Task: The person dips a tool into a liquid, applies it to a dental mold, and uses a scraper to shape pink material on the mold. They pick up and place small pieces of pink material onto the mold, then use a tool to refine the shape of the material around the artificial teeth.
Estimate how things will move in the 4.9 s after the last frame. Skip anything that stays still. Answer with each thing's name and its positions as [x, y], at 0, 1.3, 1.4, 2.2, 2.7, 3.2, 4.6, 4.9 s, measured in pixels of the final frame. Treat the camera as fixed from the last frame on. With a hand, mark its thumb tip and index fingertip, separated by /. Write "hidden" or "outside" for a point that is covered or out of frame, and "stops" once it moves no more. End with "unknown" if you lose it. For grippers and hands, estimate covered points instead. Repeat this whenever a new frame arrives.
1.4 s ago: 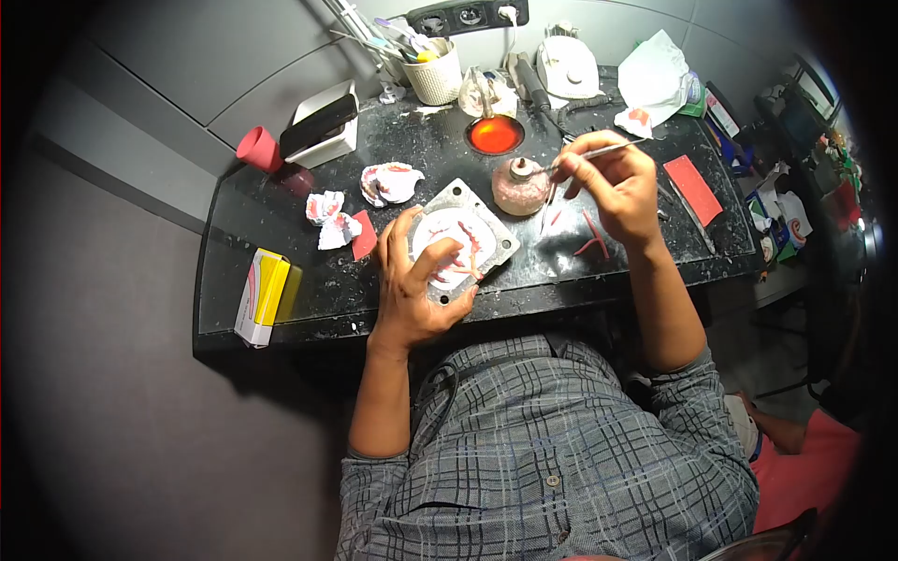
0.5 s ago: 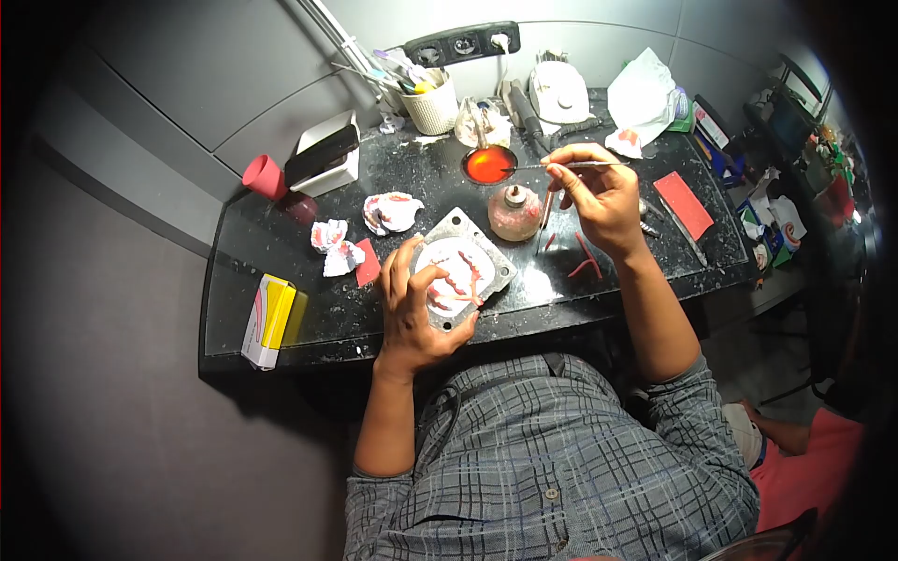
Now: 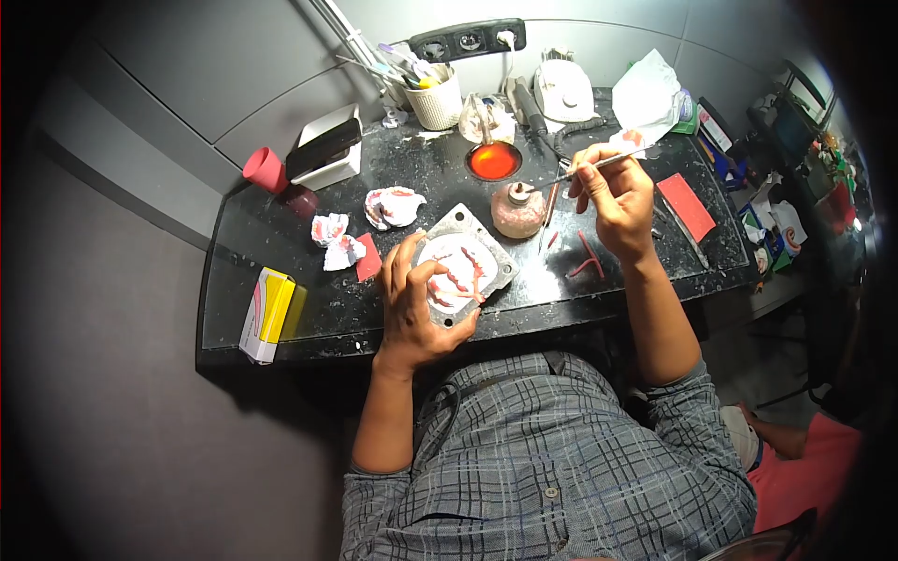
thin metal wax spatula: [586, 167] [527, 245] [528, 245] [564, 159] [578, 177] [533, 239] [557, 175] [550, 178]
right hand: [577, 163]/[576, 160] [516, 256]/[504, 246] [516, 256]/[506, 246] [550, 159]/[548, 149] [569, 182]/[568, 174] [517, 258]/[508, 248] [564, 162]/[564, 156] [564, 166]/[564, 159]

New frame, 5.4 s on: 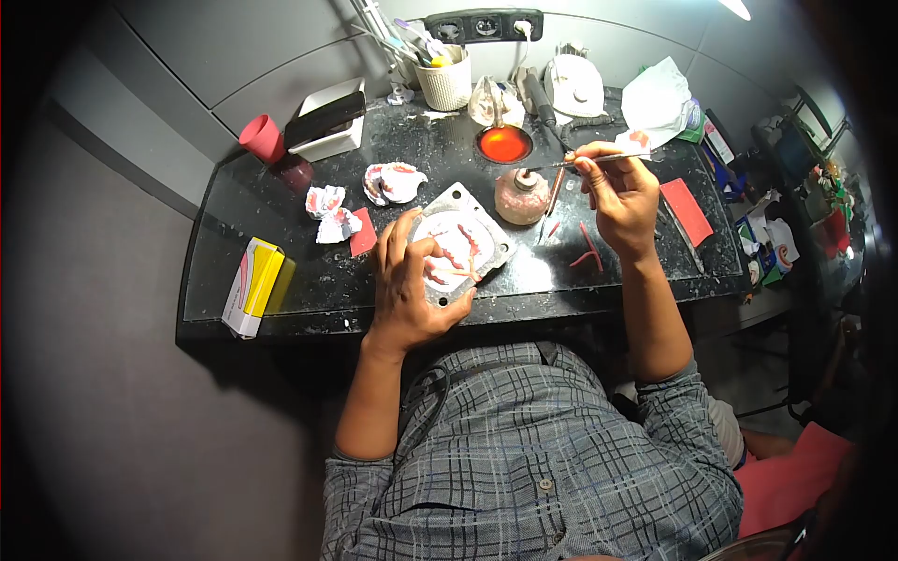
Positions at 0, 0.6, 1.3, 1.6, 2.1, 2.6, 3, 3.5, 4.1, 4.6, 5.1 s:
thin metal wax spatula: [584, 160] [508, 216] [524, 211] [614, 173] [626, 215] [632, 222] stops
short pink wax strip: [581, 258] [581, 258] [581, 258] [581, 258] [581, 258] [580, 260] [546, 256] [481, 259] [479, 261] [480, 262] [485, 253]
left hand: [466, 285]/[436, 240] [466, 292]/[446, 250] [466, 290]/[442, 245] [467, 286]/[435, 246] [465, 283]/[430, 245] [467, 283]/[428, 231] [448, 279]/[426, 257] [442, 261]/[435, 239] [462, 261]/[455, 237] [464, 259]/[466, 210] [470, 258]/[468, 215]
right hand: [577, 159]/[577, 149] [513, 226]/[503, 217] [526, 215]/[522, 210] [602, 181]/[598, 169] [585, 235]/[585, 233] [583, 262]/[591, 254] [546, 258]/[553, 246] [494, 256]/[496, 248] [491, 263]/[495, 254] [492, 261]/[497, 252] [496, 258]/[497, 242]

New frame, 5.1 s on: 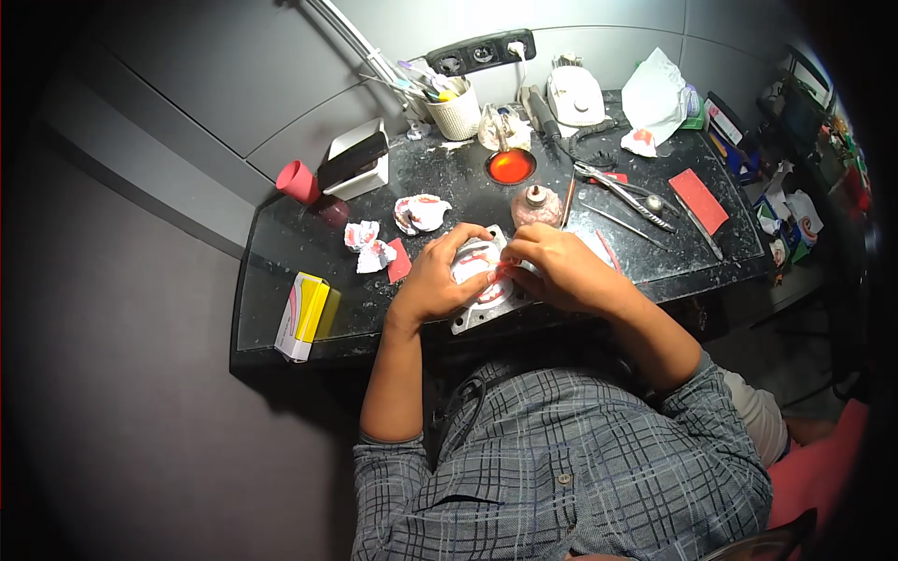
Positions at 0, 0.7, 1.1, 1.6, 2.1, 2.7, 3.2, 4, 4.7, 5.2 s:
flat-handled metal scalpel: [700, 227] [700, 227] [700, 227] [700, 227] [700, 227] [697, 225] [665, 244] [533, 271] stops
short pink wax strip: [501, 268] [481, 248] [481, 248] [481, 248] [481, 248] [481, 248] [481, 248] hidden hidden hidden
left hand: [493, 274]/[487, 235] [462, 254]/[447, 227] [474, 271]/[466, 241] [479, 266]/[462, 253] [456, 263]/[461, 255] [442, 254]/[454, 249] [471, 266]/[458, 252] [480, 269]/[464, 254] stops
right hand: [514, 272]/[514, 257] [662, 201]/[667, 198] [657, 228]/[660, 212] [689, 201]/[696, 196] [704, 227]/[711, 223] [700, 218]/[702, 215] [645, 235]/[623, 198] [515, 281]/[508, 266] stops

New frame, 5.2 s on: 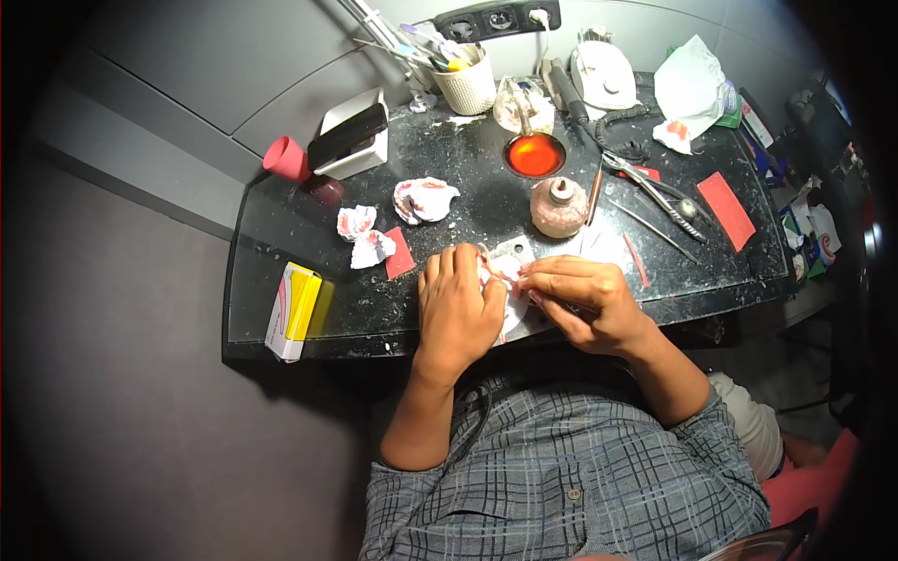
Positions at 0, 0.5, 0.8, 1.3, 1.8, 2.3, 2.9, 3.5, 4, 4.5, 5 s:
square metal dental flask with plaster mold: [502, 290] [503, 290] [504, 289] [503, 288] [504, 289] [500, 295] [508, 297] [486, 297] [487, 294] [484, 293] [474, 269]
flat-handled metal scalpel: [567, 302] [567, 297] [566, 293] [563, 300] [571, 297] [666, 250] [691, 206] [704, 235] stops
small pink wax offcut: [497, 341] [497, 341] [497, 341] [497, 341] [497, 341] [497, 341] [515, 323] [529, 308] [545, 295] [557, 244] [557, 244]
left hand: [493, 272]/[476, 257] [491, 273]/[476, 254] [493, 278]/[477, 257] [491, 274]/[480, 259] [493, 276]/[479, 259] [497, 293]/[478, 241] [540, 339]/[499, 256] [485, 353]/[461, 271] [493, 356]/[439, 254] [489, 352]/[442, 263] [373, 323]/[451, 208]
right hand: [542, 297]/[528, 281] [543, 295]/[528, 278] [538, 292]/[528, 277] [542, 301]/[527, 283] [552, 299]/[542, 281] [647, 247]/[645, 232] [684, 201]/[706, 229] [552, 331]/[545, 303] [557, 330]/[553, 308] [525, 304]/[546, 333] [544, 324]/[549, 325]

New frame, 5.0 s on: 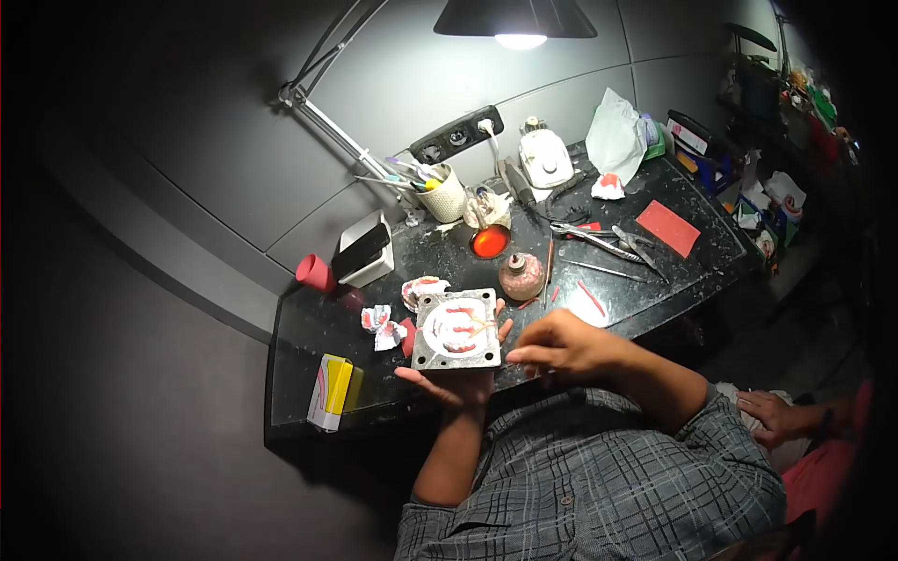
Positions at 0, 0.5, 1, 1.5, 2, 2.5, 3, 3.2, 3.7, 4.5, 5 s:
square metal dental flask with plaster mold: [457, 330] [404, 299] [426, 312] [439, 314] [441, 315] [451, 315] stops
thin metal wax spatula: [606, 271] [585, 270] [539, 198] [540, 217] [545, 217] [504, 273] [496, 295] [496, 295] [531, 222] [495, 291] [496, 293]
left hand: [390, 372]/[437, 291] [334, 320]/[396, 258] [351, 320]/[418, 266] [367, 306]/[426, 266] [363, 310]/[434, 265] [377, 302]/[451, 269] [377, 303]/[448, 269] [379, 301]/[451, 270] stops
right hand: [510, 354]/[520, 359] [610, 264]/[607, 260] [533, 201]/[533, 191] [530, 221]/[532, 215] [542, 213]/[544, 209] [501, 282]/[498, 267] [493, 302]/[485, 293] [493, 299]/[486, 291] [524, 226]/[525, 218] [492, 298]/[488, 291] [496, 300]/[490, 292]

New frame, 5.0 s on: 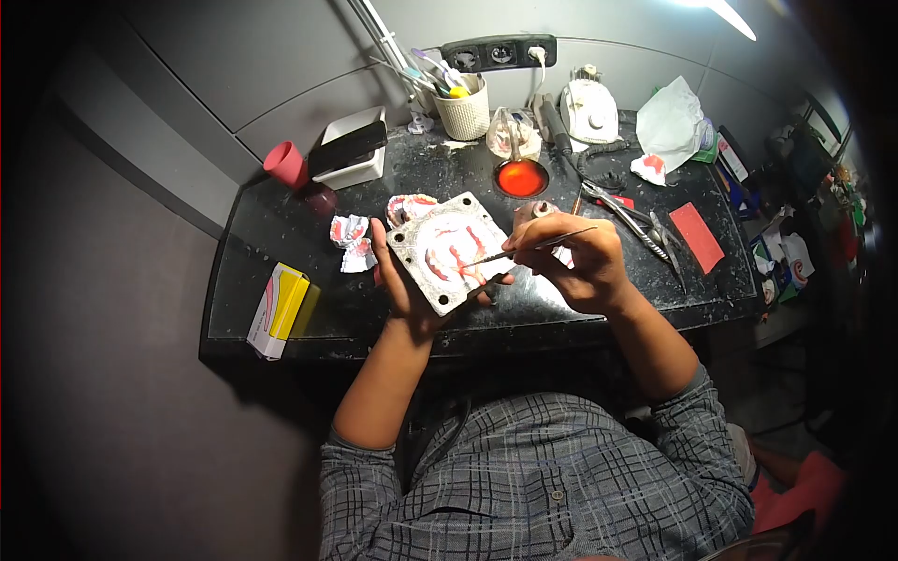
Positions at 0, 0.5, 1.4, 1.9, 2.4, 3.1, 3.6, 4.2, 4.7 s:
square metal dental flask with plaster mold: [452, 252] [449, 251] [484, 260] [460, 253] [459, 254] [459, 253] [444, 248] stops
thin metal wax spatula: [529, 247] [587, 197] [598, 177] [603, 186] [544, 236] [543, 241] [604, 185] [604, 194] [568, 234]
left hand: [364, 214]/[473, 200] [360, 217]/[467, 200] [397, 206]/[509, 209] [375, 214]/[483, 204] [370, 217]/[472, 202] [368, 219]/[459, 196] [359, 219]/[461, 196] stops
right hand: [524, 255]/[522, 244] [588, 178]/[588, 189] [597, 172]/[595, 170] [610, 171]/[606, 175] [551, 229]/[544, 225] [547, 239]/[541, 238] [612, 172]/[606, 176] [605, 183]/[606, 178] [573, 237]/[558, 224]

